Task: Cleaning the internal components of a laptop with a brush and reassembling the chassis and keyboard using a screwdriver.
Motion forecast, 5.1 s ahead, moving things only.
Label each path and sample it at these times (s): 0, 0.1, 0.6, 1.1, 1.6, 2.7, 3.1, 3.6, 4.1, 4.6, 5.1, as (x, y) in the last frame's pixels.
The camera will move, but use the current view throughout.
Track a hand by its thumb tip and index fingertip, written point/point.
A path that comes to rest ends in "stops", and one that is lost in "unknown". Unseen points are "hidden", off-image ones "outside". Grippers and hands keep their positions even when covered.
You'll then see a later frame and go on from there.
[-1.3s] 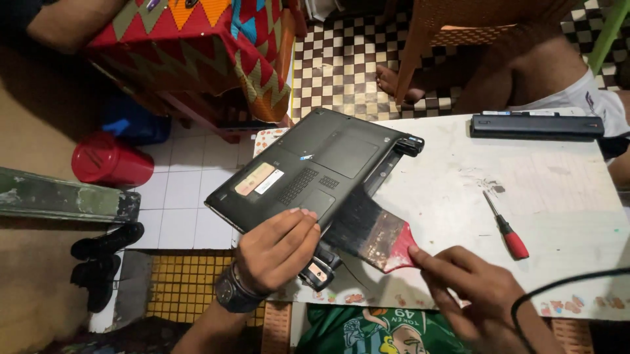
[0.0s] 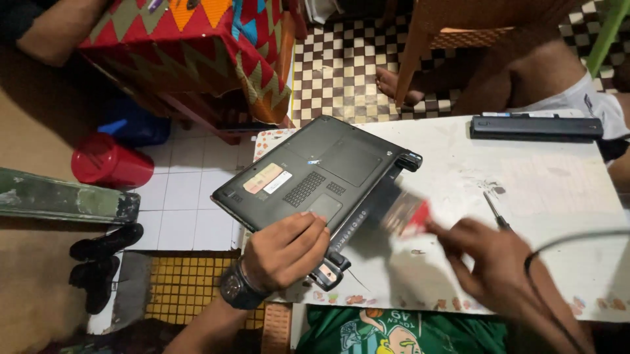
black laptop: (310, 185) (310, 182) (316, 187) (314, 188) (318, 191) (331, 192) (332, 194) stops
red-handled paintbrush: (413, 215) (392, 248) (414, 208) (388, 249) (388, 255) (442, 205) (429, 216) (419, 243) (431, 212) (408, 249) (426, 213)
left hand: (328, 232)/(329, 234) (327, 225)/(327, 229) (331, 231)/(331, 236) (327, 227)/(328, 232) (329, 230)/(330, 233) (340, 236)/(341, 239) stops
right hand: (448, 252)/(424, 227) (433, 274)/(402, 242) (453, 224)/(432, 207) (429, 272)/(400, 246) (430, 284)/(398, 249) (474, 238)/(459, 212) (463, 243)/(446, 221) (462, 264)/(432, 239) (470, 235)/(448, 218) (452, 268)/(421, 245) (458, 237)/(442, 214)

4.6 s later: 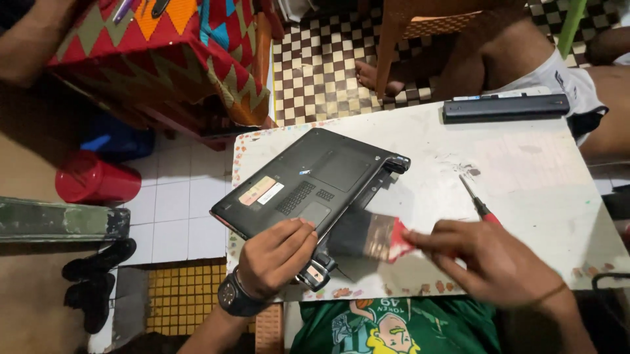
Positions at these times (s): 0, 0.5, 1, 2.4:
black laptop: (303, 194) (305, 195) (303, 191) (306, 209)
red-handled paintbrush: (388, 239) (404, 202) (409, 201) (419, 190)
left hand: (315, 233)/(317, 238) (317, 234)/(318, 237) (311, 235)/(316, 236) (310, 287)/(321, 248)
right hand: (431, 254)/(400, 234) (436, 223)/(420, 202) (451, 239)/(429, 208) (459, 236)/(433, 203)

